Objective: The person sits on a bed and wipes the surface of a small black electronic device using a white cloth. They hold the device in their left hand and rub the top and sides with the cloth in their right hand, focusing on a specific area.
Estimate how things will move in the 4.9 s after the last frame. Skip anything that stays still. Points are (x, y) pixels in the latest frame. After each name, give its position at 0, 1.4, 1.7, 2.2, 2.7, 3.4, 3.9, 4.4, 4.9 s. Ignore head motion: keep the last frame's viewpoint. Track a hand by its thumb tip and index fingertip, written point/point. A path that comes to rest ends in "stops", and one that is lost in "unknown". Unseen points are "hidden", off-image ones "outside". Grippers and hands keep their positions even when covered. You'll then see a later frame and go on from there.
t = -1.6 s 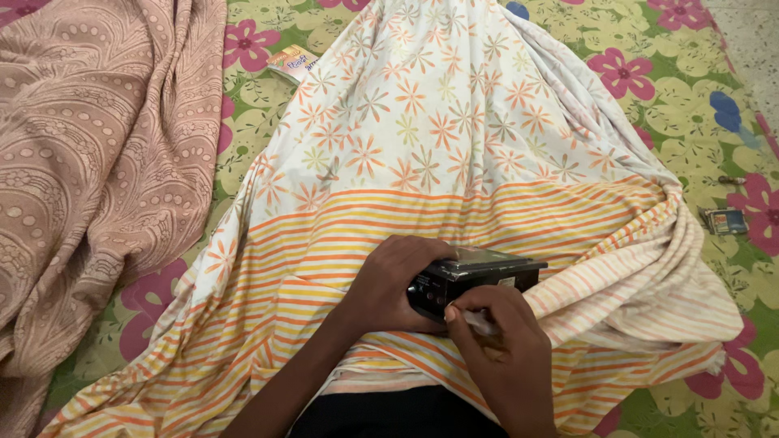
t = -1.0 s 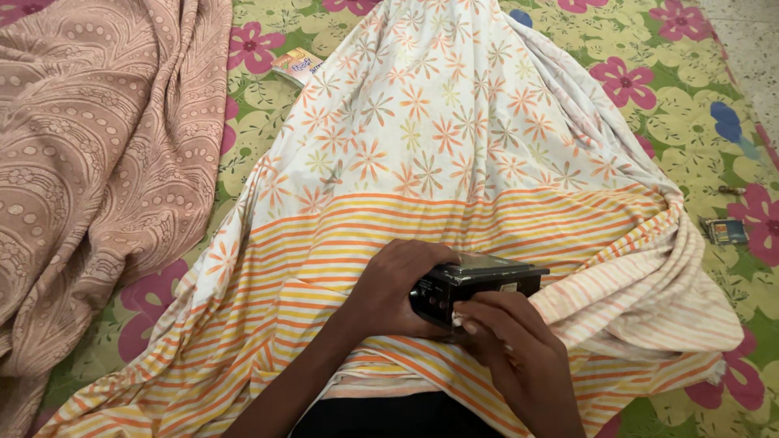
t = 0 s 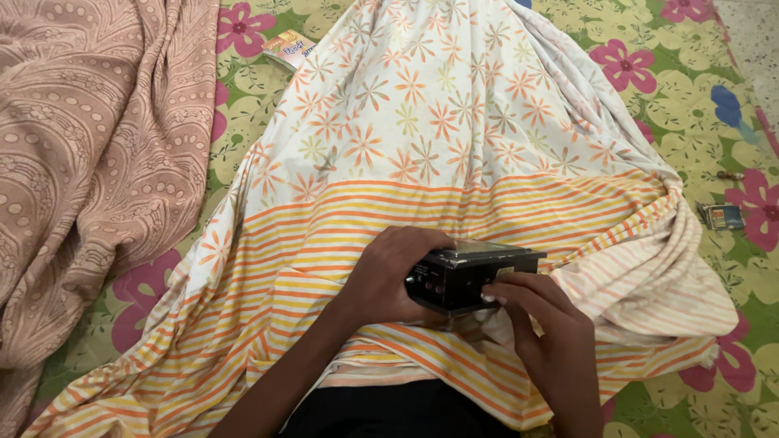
right hand: (505, 303)/(494, 283) (461, 294)/(475, 282) (459, 293)/(475, 284) (461, 299)/(470, 286) (466, 295)/(472, 279) (474, 296)/(468, 281) (458, 303)/(454, 288) (479, 325)/(462, 303) (493, 321)/(473, 300)

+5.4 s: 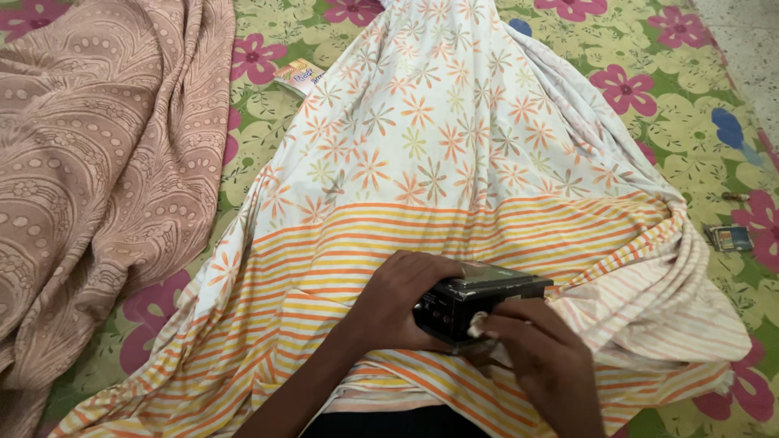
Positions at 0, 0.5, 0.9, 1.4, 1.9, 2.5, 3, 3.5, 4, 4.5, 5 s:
white cloth with orange stripes and flowers: (617, 307) (620, 305) (612, 308) (613, 308) (627, 309) (624, 306) (631, 311) (632, 306) (635, 308) (633, 306) (625, 312)
left hand: (459, 346)/(458, 274) (455, 345)/(457, 274) (461, 344)/(457, 273) (459, 345)/(459, 274) (454, 348)/(459, 271) (452, 347)/(458, 271) (458, 347)/(459, 272) (460, 348)/(459, 272) (458, 335)/(456, 265) (459, 330)/(455, 262) (455, 328)/(453, 266)
right hand: (502, 331)/(490, 320) (496, 310)/(500, 299) (465, 316)/(480, 316) (471, 315)/(487, 312) (502, 304)/(512, 301) (498, 310)/(503, 301) (519, 304)/(528, 289) (528, 303)/(534, 291) (531, 297)/(536, 282) (524, 293)/(534, 281) (488, 310)/(491, 292)

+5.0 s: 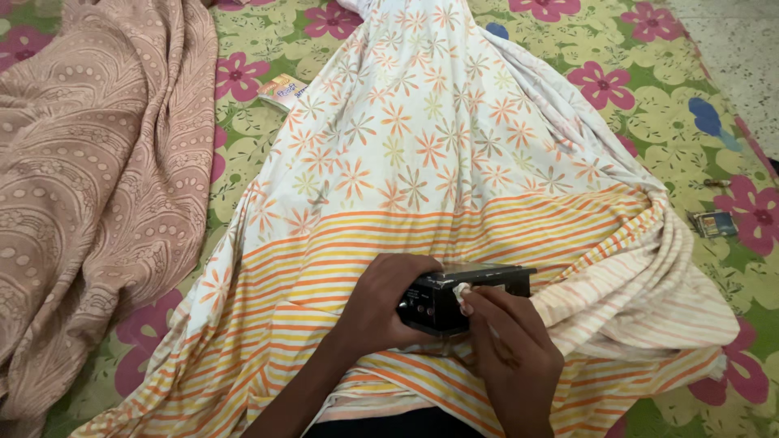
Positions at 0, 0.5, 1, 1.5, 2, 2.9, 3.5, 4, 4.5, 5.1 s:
white cloth with orange stripes and flowers: (601, 304) (608, 302) (615, 297) (617, 299) (621, 296) (618, 299) (623, 290) (615, 300) (600, 302) (602, 303)
left hand: (441, 330)/(435, 269) (440, 335)/(434, 271) (444, 337)/(436, 273) (442, 338)/(436, 272) (442, 340)/(438, 274) (443, 343)/(440, 274) (442, 342)/(438, 274) (440, 346)/(438, 275) stops
right hand: (471, 311)/(472, 292) (490, 306)/(499, 288) (527, 290)/(533, 287) (537, 286)/(542, 277) (538, 302)/(538, 292) (534, 307)/(538, 298) (568, 300)/(573, 287) (553, 322)/(536, 302) (503, 335)/(489, 317) (492, 326)/(478, 315)

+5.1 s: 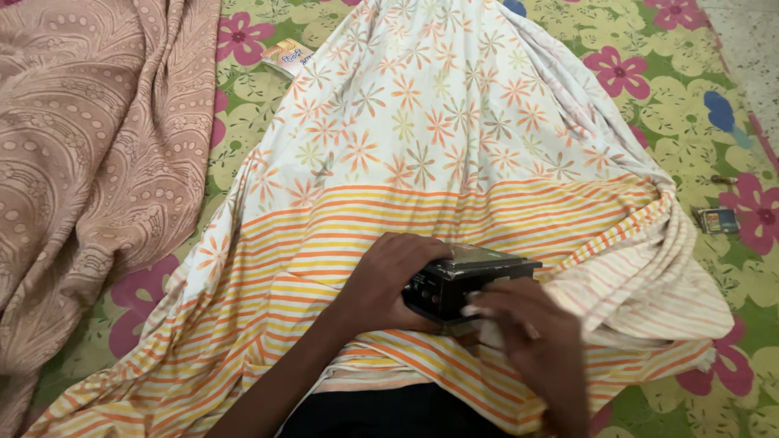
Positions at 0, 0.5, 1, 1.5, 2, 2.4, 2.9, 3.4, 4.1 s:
right hand: (493, 306)/(480, 295) (524, 314)/(508, 289) (490, 323)/(474, 299) (483, 331)/(462, 307) (461, 331)/(453, 311) (515, 305)/(505, 291) (509, 311)/(494, 293) (470, 326)/(460, 308) (489, 329)/(474, 308)

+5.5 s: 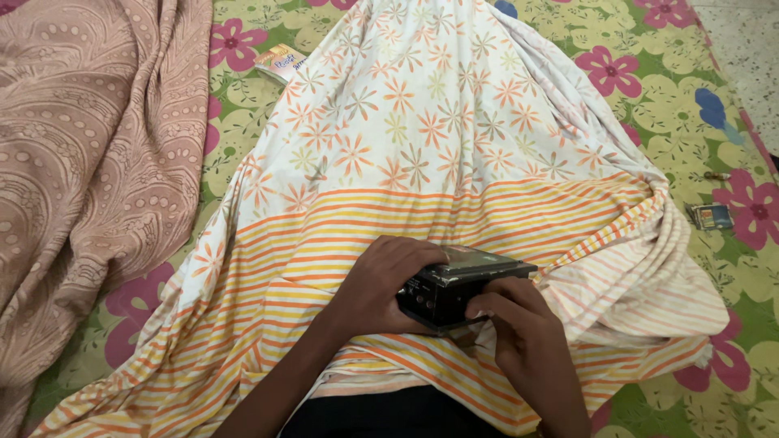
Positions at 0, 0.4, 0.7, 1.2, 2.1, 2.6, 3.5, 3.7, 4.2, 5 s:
small black electronic device: (461, 282) (460, 279) (461, 275) (455, 240) (458, 216) stops
white cloth with orange stripes and flowers: (602, 288) (603, 286) (603, 285) (606, 279) (601, 277) (602, 271) (594, 273) (598, 274) (593, 275) (596, 281)
left hand: (441, 327)/(443, 259) (438, 331)/(439, 254) (439, 314)/(436, 245) (444, 279)/(421, 212) (467, 247)/(453, 186) (447, 265)/(432, 197) (464, 247)/(473, 187) (459, 246)/(462, 184) (460, 247)/(462, 190) (457, 252)/(462, 192)
right hand: (499, 320)/(477, 306) (497, 311)/(483, 297) (493, 295)/(486, 282) (547, 273)/(556, 260) (500, 211)/(503, 203) (482, 214)/(485, 202) (476, 223)/(478, 207) (481, 227)/(478, 209) (481, 239)/(474, 216) (475, 239)/(466, 218)

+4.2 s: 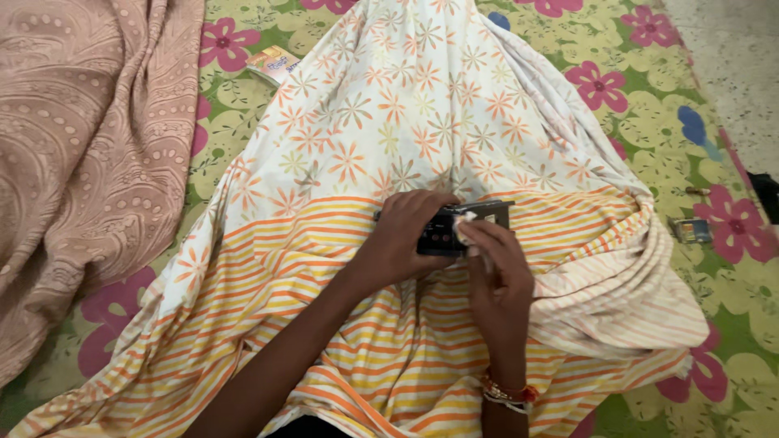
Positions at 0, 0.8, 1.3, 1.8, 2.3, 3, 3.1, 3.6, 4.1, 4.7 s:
right hand: (474, 251)/(467, 228) (468, 251)/(459, 230) (461, 248)/(462, 225) (471, 230)/(479, 221) (460, 230)/(467, 223) (458, 234)/(466, 226) (459, 233)/(466, 225) (457, 227)/(463, 225) stops

